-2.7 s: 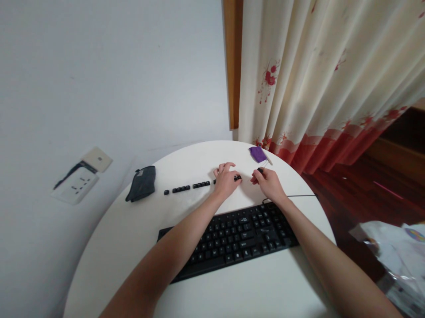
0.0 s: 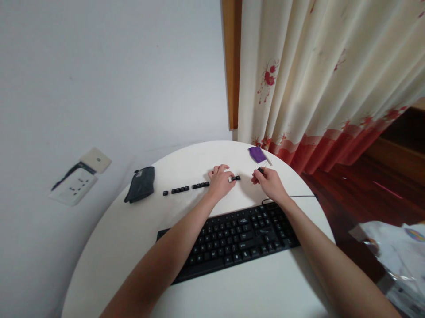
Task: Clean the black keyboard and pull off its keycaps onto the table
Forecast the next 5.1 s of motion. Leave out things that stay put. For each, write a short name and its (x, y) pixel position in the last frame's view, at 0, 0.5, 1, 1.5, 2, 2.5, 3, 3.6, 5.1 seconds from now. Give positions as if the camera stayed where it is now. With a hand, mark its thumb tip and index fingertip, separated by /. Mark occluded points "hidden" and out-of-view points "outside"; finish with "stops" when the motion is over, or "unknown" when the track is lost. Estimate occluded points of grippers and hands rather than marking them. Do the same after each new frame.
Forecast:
wire keycap puller with black handle: (261, 170) (261, 185) (262, 197) (260, 188) (260, 170) (258, 171) (258, 172) (270, 164) (267, 166)
black keycap: hidden hidden hidden (259, 204) (249, 180) (247, 182) (250, 184) (245, 181) (242, 178)
left hand: (235, 181)/(234, 179) (236, 174)/(240, 172) (236, 176)/(241, 175) (238, 177)/(243, 177) (249, 183)/(249, 179) (247, 185)/(250, 180) (250, 188)/(253, 185) (245, 183)/(245, 180) (234, 182)/(232, 180)
right hand: (254, 171)/(253, 177) (255, 189)/(255, 192) (259, 205)/(264, 209) (255, 196)/(260, 202) (254, 171)/(254, 177) (252, 173)/(251, 179) (252, 174)/(253, 180) (264, 162)/(262, 171) (262, 166)/(260, 174)

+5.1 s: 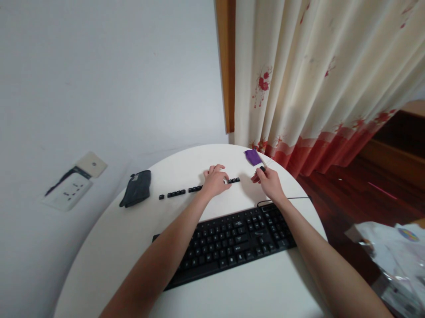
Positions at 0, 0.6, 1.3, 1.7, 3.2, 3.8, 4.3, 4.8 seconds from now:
wire keycap puller with black handle: (262, 169) (262, 169) (262, 170) (260, 172) (231, 200) (184, 236) (181, 248) (183, 239)
left hand: (230, 185)/(229, 183) (230, 184)/(229, 182) (210, 166)/(211, 163) (157, 227)/(160, 221) (180, 269)/(187, 252) (179, 263)/(179, 252) (175, 273)/(177, 255) (180, 273)/(181, 254)
right hand: (257, 169)/(255, 177) (257, 169)/(255, 177) (257, 169)/(254, 178) (253, 171)/(252, 179) (223, 203)/(226, 209) (178, 242)/(187, 248) (176, 255)/(184, 261) (176, 247)/(188, 256)

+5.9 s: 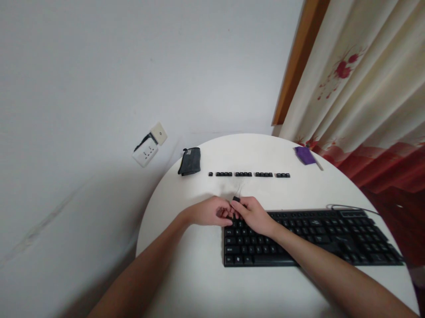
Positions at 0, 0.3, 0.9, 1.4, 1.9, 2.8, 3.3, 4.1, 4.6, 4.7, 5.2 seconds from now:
wire keycap puller with black handle: (236, 200) (241, 195) (245, 190) (247, 189) (247, 189) (246, 189) (246, 190) (246, 190) (237, 202) (236, 204) (232, 217)
black keycap: (232, 215) (231, 209) (233, 200) (236, 203) (208, 179) stops
left hand: (232, 225)/(229, 221) (234, 216)/(234, 212) (236, 203)/(239, 200) (238, 205)/(240, 201) (209, 181)/(209, 178) (210, 181)/(207, 174) (209, 181)/(207, 175) (210, 181)/(207, 175) (228, 194)/(230, 196) (229, 197)/(231, 199) (228, 194)/(230, 196)
right hand: (231, 202)/(233, 217) (235, 197)/(238, 211) (241, 190)/(237, 199) (242, 190)/(239, 200) (243, 190)/(238, 200) (242, 190)/(237, 201) (242, 191)/(237, 201) (242, 191)/(237, 202) (234, 205)/(240, 216) (233, 206)/(240, 218) (231, 222)/(237, 230)

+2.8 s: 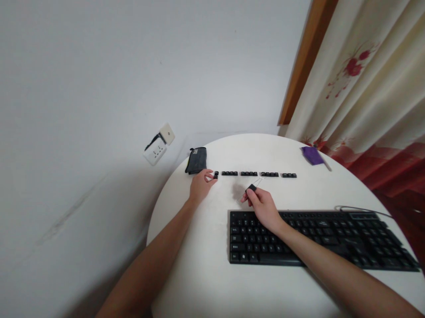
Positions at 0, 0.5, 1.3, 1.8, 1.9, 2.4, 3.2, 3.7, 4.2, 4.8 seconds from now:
wire keycap puller with black handle: (252, 188) (252, 188) (251, 188) (242, 200) (241, 202) (237, 215) (239, 208) (238, 215) (242, 203) (253, 188)
black keycap: hidden hidden hidden hidden hidden hidden hidden hidden (241, 217) (242, 199)
left hand: (215, 180)/(213, 172) (215, 180)/(213, 173) (215, 179)/(213, 173) (233, 193)/(235, 195) (235, 195)/(236, 197) (233, 193)/(236, 194) (233, 193)/(236, 195) (234, 193)/(235, 194) (233, 193)/(235, 195) (243, 202)/(245, 195)
right hand: (248, 189)/(243, 200) (247, 189)/(242, 200) (247, 189)/(243, 200) (239, 203)/(245, 214) (239, 203)/(245, 216) (236, 219)/(242, 227) (238, 210)/(245, 222) (237, 218)/(243, 225) (240, 205)/(243, 218) (250, 189)/(249, 200)

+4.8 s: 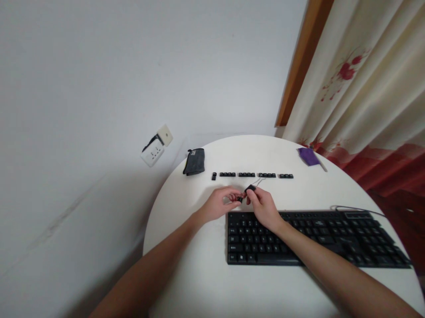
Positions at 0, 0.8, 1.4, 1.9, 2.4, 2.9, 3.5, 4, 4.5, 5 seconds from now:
black keycap: (240, 200) (241, 202) (220, 182) (218, 181) stops
left hand: (241, 203)/(243, 196) (243, 205)/(246, 201) (220, 184)/(221, 181) (219, 184)/(218, 173) (217, 181)/(214, 170) (217, 181)/(213, 170) stops

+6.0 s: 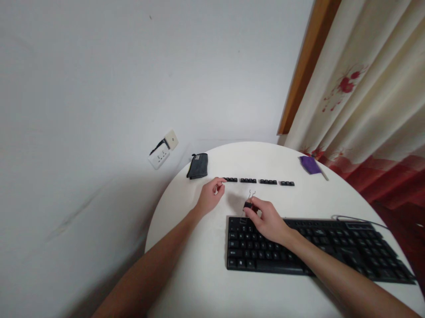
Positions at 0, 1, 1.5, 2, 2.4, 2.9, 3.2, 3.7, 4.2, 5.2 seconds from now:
wire keycap puller with black handle: (249, 206) (247, 214) (247, 213) (246, 212) (253, 200) (258, 195) stops
black keycap: hidden hidden hidden (245, 225) (246, 216) (247, 208) (246, 208) (247, 207) (248, 209) (224, 183)
left hand: (223, 186)/(226, 183) (227, 190)/(231, 188) (229, 192)/(232, 191) (229, 192)/(233, 192) (231, 194)/(235, 194) (247, 213)/(247, 204) (246, 212)/(249, 206) (246, 210)/(252, 205) (248, 212)/(251, 209) (224, 184)/(225, 183)
right hand: (246, 208)/(247, 213) (244, 217)/(252, 225) (244, 216)/(248, 225) (245, 215)/(246, 223) (250, 202)/(248, 212) (254, 196)/(251, 205) (253, 196)/(252, 205) (254, 196)/(253, 204) stops

